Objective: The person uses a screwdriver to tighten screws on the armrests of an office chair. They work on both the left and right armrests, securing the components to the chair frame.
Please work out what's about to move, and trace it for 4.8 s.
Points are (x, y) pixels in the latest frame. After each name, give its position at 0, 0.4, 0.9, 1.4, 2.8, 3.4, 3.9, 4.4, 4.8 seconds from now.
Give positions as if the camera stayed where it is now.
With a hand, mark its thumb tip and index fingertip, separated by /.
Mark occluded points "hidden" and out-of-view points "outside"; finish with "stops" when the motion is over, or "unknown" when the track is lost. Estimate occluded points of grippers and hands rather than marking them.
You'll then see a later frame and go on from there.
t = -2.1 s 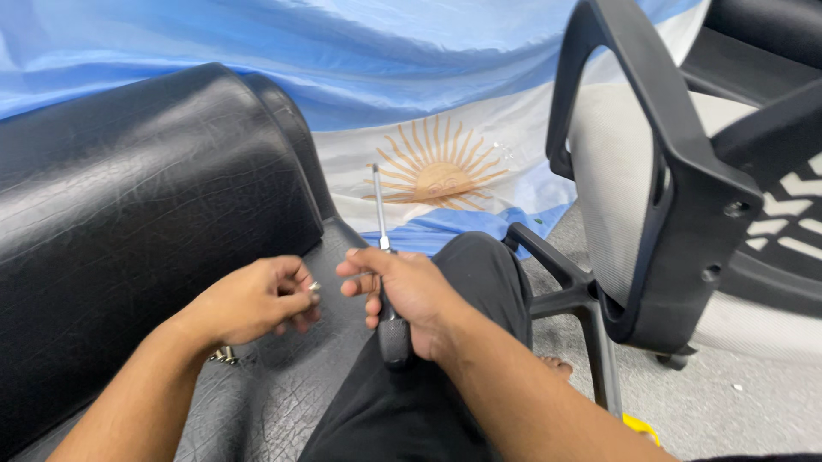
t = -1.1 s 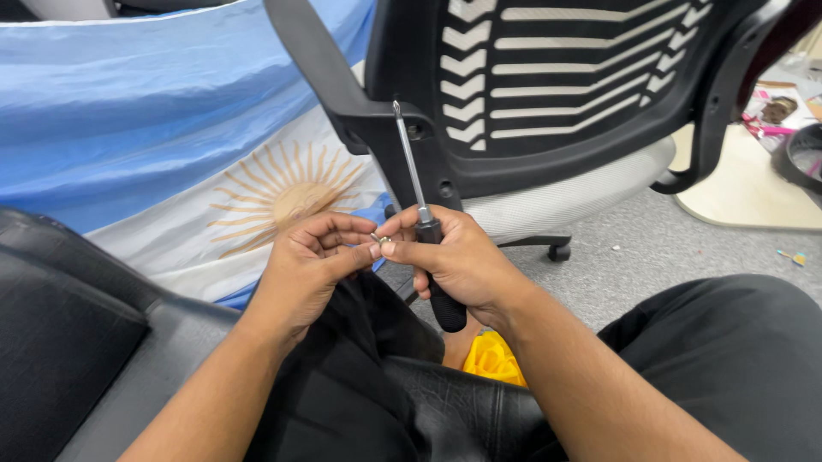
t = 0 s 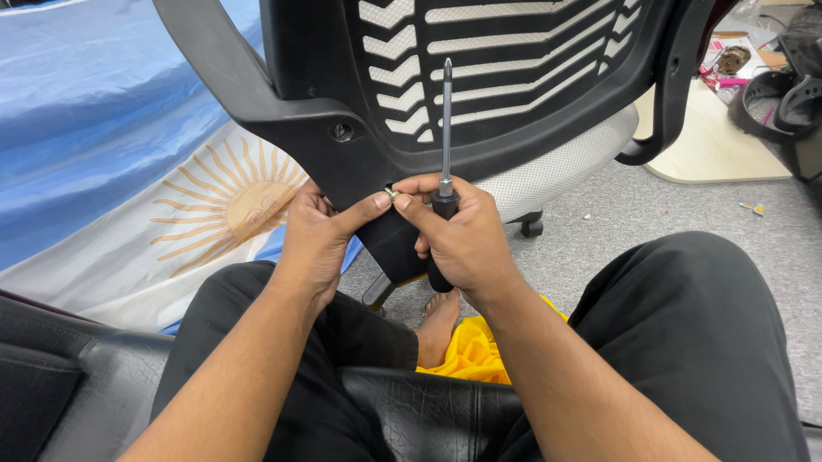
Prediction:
black-handled screwdriver: (446, 187) (443, 183) (434, 188) (420, 194) (418, 196) (418, 190) (423, 181) (436, 171) (434, 172)
small metal screw: (392, 194) (391, 191) (388, 193) (386, 195) (388, 195) (385, 189) (382, 184) stops
left hand: (384, 200)/(364, 171) (383, 200)/(367, 170) (381, 195)/(362, 173) (379, 197)/(363, 172) (382, 199)/(368, 175) (379, 189)/(368, 172) stops
right hand: (398, 201)/(396, 192) (395, 197)/(398, 187) (392, 199)/(394, 195) (391, 199)/(390, 192) (397, 194)/(396, 189) (390, 191)/(393, 183) (395, 184)/(406, 180) (392, 186)/(399, 184) (388, 189)/(403, 193)

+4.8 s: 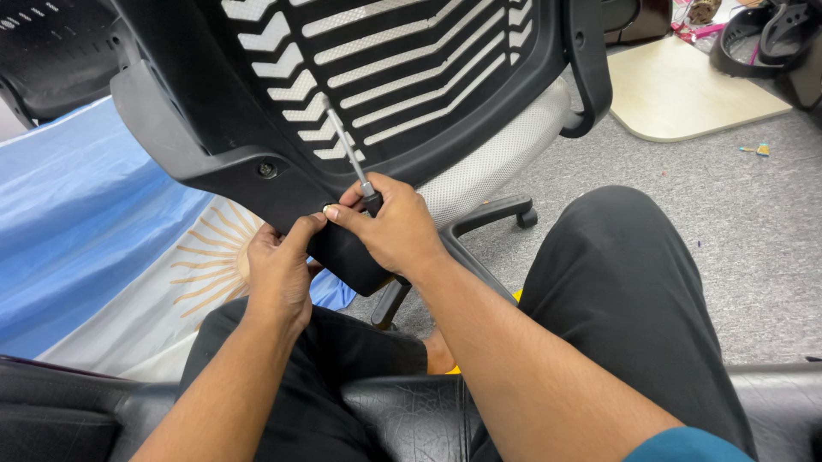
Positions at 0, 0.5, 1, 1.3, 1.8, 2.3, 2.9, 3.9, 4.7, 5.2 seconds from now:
black-handled screwdriver: (367, 191) (387, 197) (394, 192) (395, 194) (395, 198) (397, 196) (417, 219) (421, 220) (415, 215) (409, 207)
small metal screw: (326, 208) (329, 208) (332, 209) (334, 209) (333, 212) (341, 212) hidden (350, 174) (346, 170) (343, 171)
black and white office chair: (380, 145) (381, 146) (382, 145) (383, 146) (376, 147) (378, 145) (375, 129) stops
left hand: (318, 216)/(312, 212) (309, 205)/(317, 208) (312, 206)/(322, 207) (324, 215)/(325, 211) (324, 219)/(311, 206) (330, 218)/(329, 206) (343, 186)/(333, 182) (346, 176)/(333, 172) (346, 188)/(333, 176) (348, 186)/(322, 173)
right hand: (327, 215)/(344, 215) (332, 213)/(380, 219) (333, 213)/(367, 194) (332, 213)/(371, 200) (332, 216)/(374, 207) (337, 216)/(377, 208) (407, 237)/(414, 194) (419, 236)/(425, 213) (434, 215)/(429, 224) (430, 237)/(433, 217)

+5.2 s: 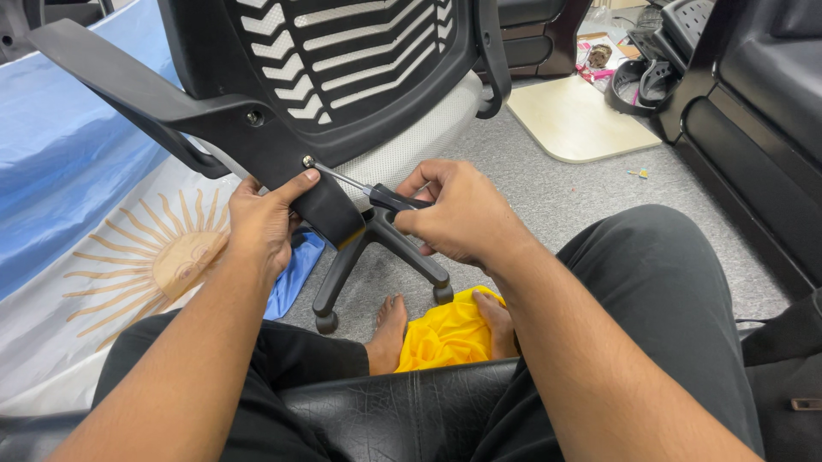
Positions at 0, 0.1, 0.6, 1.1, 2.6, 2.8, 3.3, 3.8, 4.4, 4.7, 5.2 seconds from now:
black-handled screwdriver: (380, 195) (379, 192) (378, 183) (382, 196) (380, 188) (380, 182) (371, 188) (367, 190) (352, 193) (358, 202) (360, 196)
small metal screw: (308, 162) (306, 160) (307, 161) (307, 161) (302, 165) (302, 165) (297, 167) (294, 164) stops
left hand: (312, 177)/(283, 165) (311, 177)/(287, 164) (311, 181)/(291, 163) (312, 181)/(293, 165) (303, 177)/(278, 154) (302, 177)/(275, 152) (256, 129)/(281, 150) (283, 166)/(294, 163) (300, 186)/(295, 165) stops
right hand: (402, 224)/(403, 206) (404, 219)/(400, 195) (402, 191)/(390, 183) (395, 207)/(401, 208) (393, 195)/(384, 172) (401, 201)/(400, 174) (397, 211)/(393, 184) (387, 207)/(380, 180) (368, 205)/(365, 182) (375, 209)/(365, 209) (376, 214)/(373, 196)

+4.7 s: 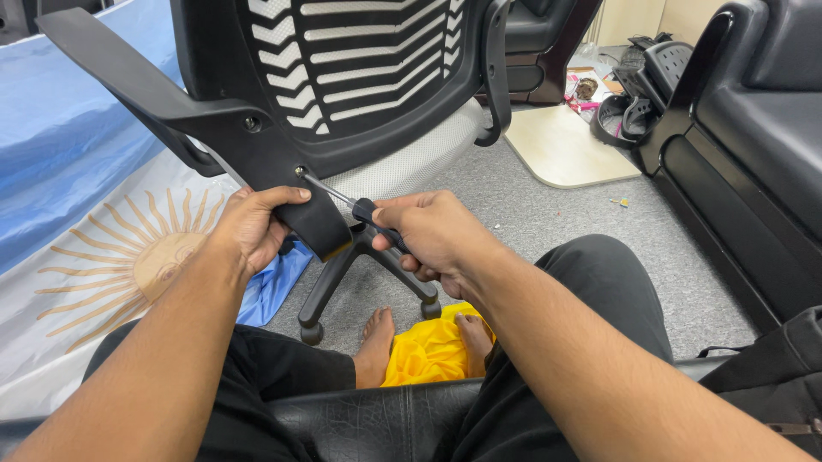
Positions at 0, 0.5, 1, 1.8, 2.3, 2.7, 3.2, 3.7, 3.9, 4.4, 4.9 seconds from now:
black-handled screwdriver: (363, 210) (366, 205) (365, 208) (364, 203) (361, 202) (367, 200) (412, 192) (316, 239) (279, 265) (150, 358) outside
small metal screw: (301, 171) (300, 174) (302, 174) (302, 173) (303, 173) (301, 174) (306, 188) stops
black and white office chair: (340, 130) (341, 132) (341, 132) (340, 132) (342, 132) (341, 132) (342, 132) (364, 145) stops
left hand: (306, 192)/(301, 172) (310, 190)/(285, 164) (312, 192)/(293, 167) (312, 191)/(293, 165) (313, 189)/(287, 164) (311, 189)/(285, 161) (308, 187)/(284, 166) (229, 201)/(237, 190) (161, 213)/(171, 205) outside outside
right hand: (380, 219)/(369, 218) (381, 223)/(378, 206) (379, 220)/(376, 202) (383, 219)/(369, 213) (380, 217)/(380, 195) (387, 212)/(376, 209) (432, 206)/(406, 211) (350, 258)/(328, 253) (317, 279)/(294, 277) (201, 345)/(180, 372) outside

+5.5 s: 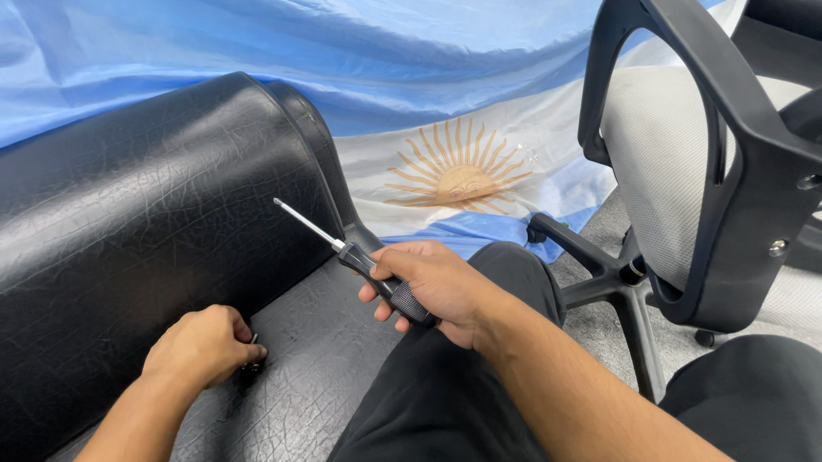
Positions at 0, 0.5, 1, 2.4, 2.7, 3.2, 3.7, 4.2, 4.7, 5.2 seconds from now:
black-handled screwdriver: (355, 258) (397, 245) (477, 216) (809, 298) outside outside outside outside outside outside
small metal screw: hidden (299, 281) (435, 245) hidden (775, 320) hidden hidden hidden outside outside
black and white office chair: (719, 193) (719, 193) (719, 193) (760, 197) (746, 192) (683, 181) (675, 178) (687, 183) (783, 199) (781, 207)
left hand: (262, 355)/(244, 345) (296, 274)/(309, 286) (422, 239)/(429, 249) (697, 253)/(651, 243) (671, 244)/(624, 219) (547, 196)/(510, 167) (517, 184)/(488, 116) (519, 185)/(524, 122) outside outside
right hand: (373, 264)/(366, 278) (389, 272)/(390, 285) (445, 264)/(441, 251) (750, 303)/(742, 292) (786, 325)/(777, 316) (780, 328)/(785, 325) (776, 325)/(782, 329) (783, 321)/(786, 320) outside outside

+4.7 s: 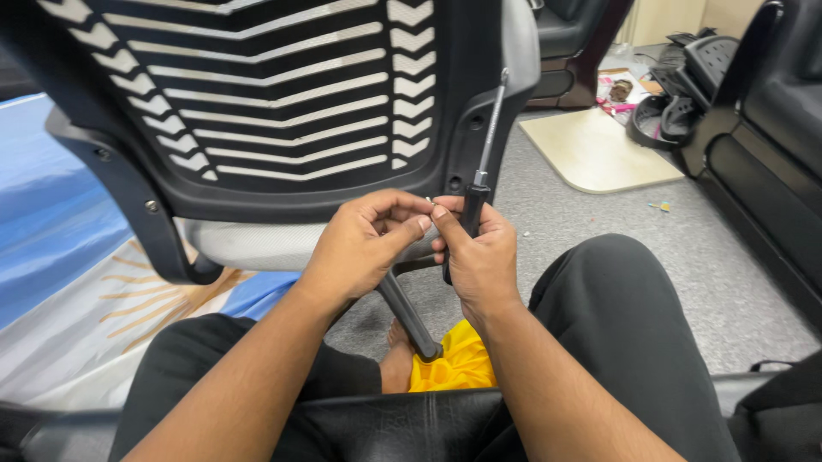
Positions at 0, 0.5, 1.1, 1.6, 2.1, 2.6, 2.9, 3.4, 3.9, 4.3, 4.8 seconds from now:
black-handled screwdriver: (479, 184) (505, 171) (513, 158) (489, 187) (432, 246) (433, 277) (463, 238) (460, 237) (458, 241) (455, 242) (444, 263)
small metal screw: (429, 201) (443, 175) (414, 179) (387, 183) (351, 193) (357, 206) (361, 215) (373, 232) (384, 227) (386, 223) (387, 219)
black and white office chair: (308, 167) (309, 174) (305, 174) (304, 175) (277, 195) (274, 206) (273, 208) (284, 203) stops
left hand: (426, 222)/(433, 206) (442, 183)/(439, 180) (415, 181)/(413, 176) (384, 189)/(387, 182) (345, 200)/(351, 193) (349, 203)/(357, 195) (355, 234)/(364, 222) (363, 245)/(369, 236) (376, 235)/(381, 229) (380, 227)/(366, 197) (384, 224)/(365, 228)
right hand: (435, 210)/(436, 204) (465, 208)/(454, 188) (476, 175)/(486, 155) (447, 192)/(450, 189) (395, 229)/(396, 257) (455, 241)/(416, 273) (458, 227)/(429, 238) (443, 216)/(429, 223) (448, 211)/(429, 219) (444, 212)/(430, 222) (447, 203)/(408, 241)

